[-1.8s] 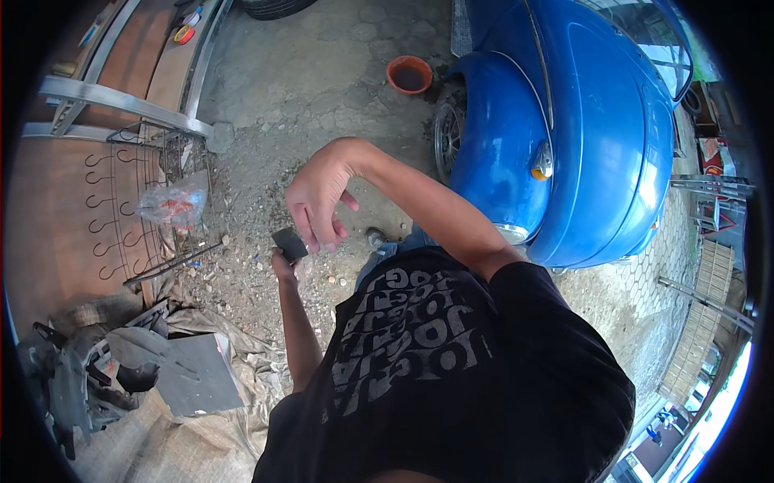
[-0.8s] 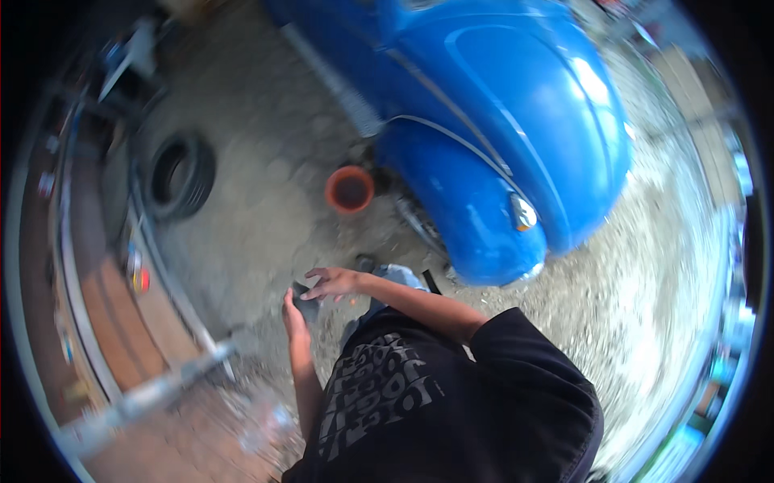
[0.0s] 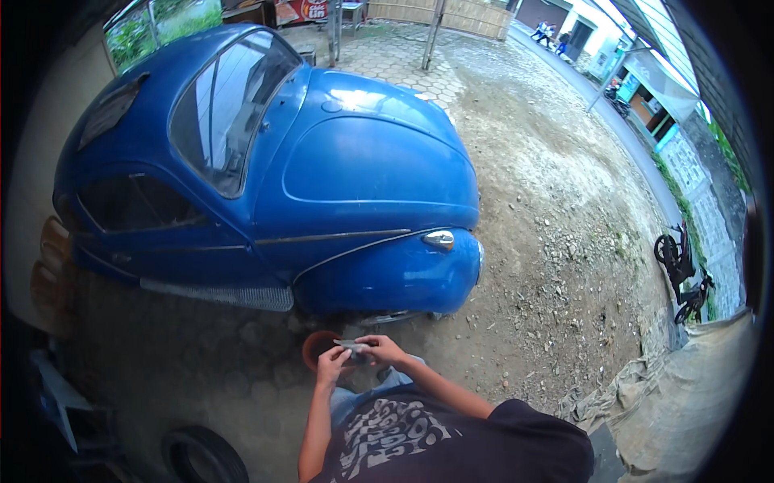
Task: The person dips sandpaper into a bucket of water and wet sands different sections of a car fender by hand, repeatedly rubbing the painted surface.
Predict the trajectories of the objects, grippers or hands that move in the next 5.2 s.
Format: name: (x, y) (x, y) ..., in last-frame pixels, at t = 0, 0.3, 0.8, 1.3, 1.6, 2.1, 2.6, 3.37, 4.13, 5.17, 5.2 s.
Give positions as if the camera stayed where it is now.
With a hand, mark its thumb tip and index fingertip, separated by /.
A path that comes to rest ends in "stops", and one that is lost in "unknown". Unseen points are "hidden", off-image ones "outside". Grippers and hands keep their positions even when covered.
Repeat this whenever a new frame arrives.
dark grey sandpaper sheet: (352, 348) (364, 341) (407, 276) (423, 278) (431, 279) hidden hidden hidden (447, 258) hidden hidden
left hand: (349, 350)/(352, 350) (364, 343)/(363, 343) (406, 280)/(399, 278) (409, 254)/(411, 240) (424, 266)/(430, 245) (428, 272)/(434, 250) (431, 267)/(439, 246) (427, 270)/(435, 248) stops
right hand: (358, 349)/(353, 343) (363, 330)/(361, 339) (411, 275)/(404, 280) (452, 270)/(454, 267) (429, 286)/(438, 276) (441, 268)/(445, 259) (464, 255)/(471, 254) (454, 250)/(461, 250) (444, 259)/(455, 255) (450, 251)/(457, 249) (447, 252)/(455, 249)

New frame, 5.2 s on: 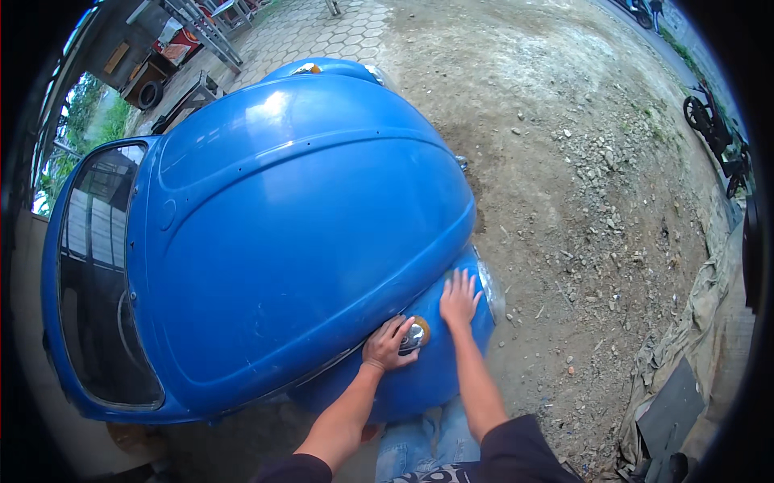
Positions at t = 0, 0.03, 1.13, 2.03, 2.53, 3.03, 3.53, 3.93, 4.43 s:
dark grey sandpaper sheet: hidden hidden (445, 313) (473, 413) (484, 458) outside outside outside (378, 432)
left hand: (412, 349)/(410, 319) (410, 350)/(408, 320) (407, 341)/(404, 311) outside outside outside outside outside outside
right hand: (442, 289)/(453, 275) (439, 292)/(450, 277) (442, 322)/(450, 309) (490, 468)/(497, 465) (481, 464)/(489, 457) outside outside outside (374, 435)/(382, 431)

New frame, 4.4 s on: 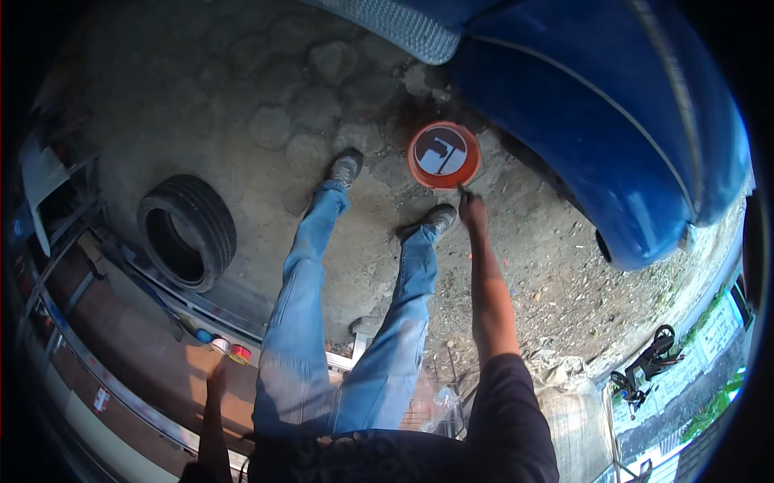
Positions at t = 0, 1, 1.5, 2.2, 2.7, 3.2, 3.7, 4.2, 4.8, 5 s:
dark grey sandpaper sheet: (463, 191) (480, 162) (508, 303) (460, 328) (439, 338) (503, 349) (552, 354) (587, 356) (624, 332) (652, 307)
left hand: (223, 368)/(225, 368) (256, 349)/(255, 348) (296, 217)/(298, 215) (370, 229)/(361, 223) (520, 286)/(511, 275) (504, 288)/(492, 278) (592, 313)/(587, 300) (509, 338)/(500, 340) (594, 278)/(589, 279) (621, 263)/(615, 258)
right hand: (462, 191)/(463, 194) (464, 159)/(465, 157) (504, 308)/(514, 289) (444, 379)/(452, 370) (437, 346)/(442, 339) (462, 383)/(463, 377) (523, 382)/(524, 376) (590, 354)/(592, 348) (628, 330)/(628, 324) (656, 305)/(655, 298)

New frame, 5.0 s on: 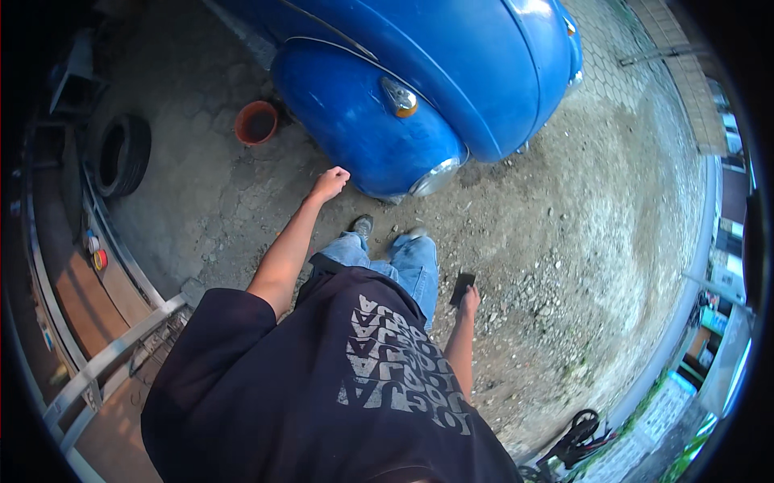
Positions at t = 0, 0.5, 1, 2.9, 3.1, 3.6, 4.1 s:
dark grey sandpaper sheet: (462, 289) (437, 121) (394, 135) hidden (383, 177) (336, 141) hidden
left hand: (346, 175)/(345, 178) (333, 258)/(336, 262) (384, 257)/(384, 256) (397, 193)/(403, 187) (378, 175)/(376, 182) (352, 122)/(327, 128) (351, 165)/(338, 177)
right hand: (466, 284)/(466, 279) (448, 124)/(443, 117) (405, 139)/(391, 131) (349, 141)/(334, 137) (349, 134)/(334, 130) (330, 56)/(319, 53) (332, 74)/(320, 67)

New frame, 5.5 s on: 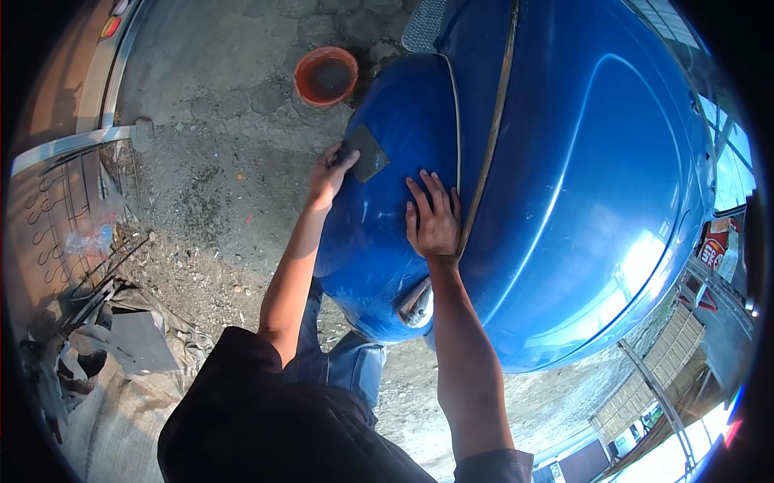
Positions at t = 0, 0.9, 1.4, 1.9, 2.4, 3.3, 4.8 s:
dark grey sandpaper sheet: (364, 153) (397, 155) (338, 212) (348, 117) (337, 86) (339, 91) (399, 220)
left hand: (357, 150)/(347, 141) (401, 143)/(376, 117) (336, 199)/(323, 181) (337, 109)/(332, 104) (342, 88)/(340, 77) (327, 86)/(330, 84) (377, 206)/(378, 192)
right hand: (416, 204)/(414, 180) (413, 207)/(412, 182) (412, 200)/(411, 177) (388, 186)/(391, 179) (350, 90)/(355, 93) (339, 97)/(348, 95) (395, 244)/(409, 249)

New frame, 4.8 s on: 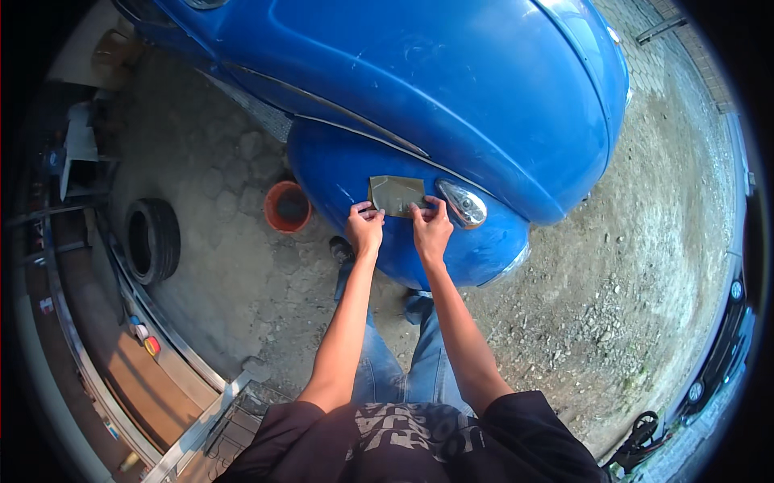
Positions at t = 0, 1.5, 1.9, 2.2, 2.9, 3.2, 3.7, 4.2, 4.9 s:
dark grey sandpaper sheet: (397, 196) (415, 216) (476, 262) (419, 266) (409, 258) (402, 270) (401, 298) (323, 273) (309, 240)
left hand: (380, 208)/(370, 203) (341, 181)/(328, 173) (335, 179)/(323, 169) (322, 169)/(310, 162) (417, 249)/(423, 239) (409, 256)/(408, 249) (383, 296)/(380, 289) (274, 250)/(273, 249) (315, 219)/(309, 210)
right hand: (412, 206)/(426, 198) (391, 238)/(393, 216) (465, 255)/(482, 263) (402, 264)/(425, 260) (407, 267)/(409, 269) (405, 284)/(416, 287) (406, 317)/(414, 312) (329, 263)/(332, 264) (314, 232)/(317, 233)

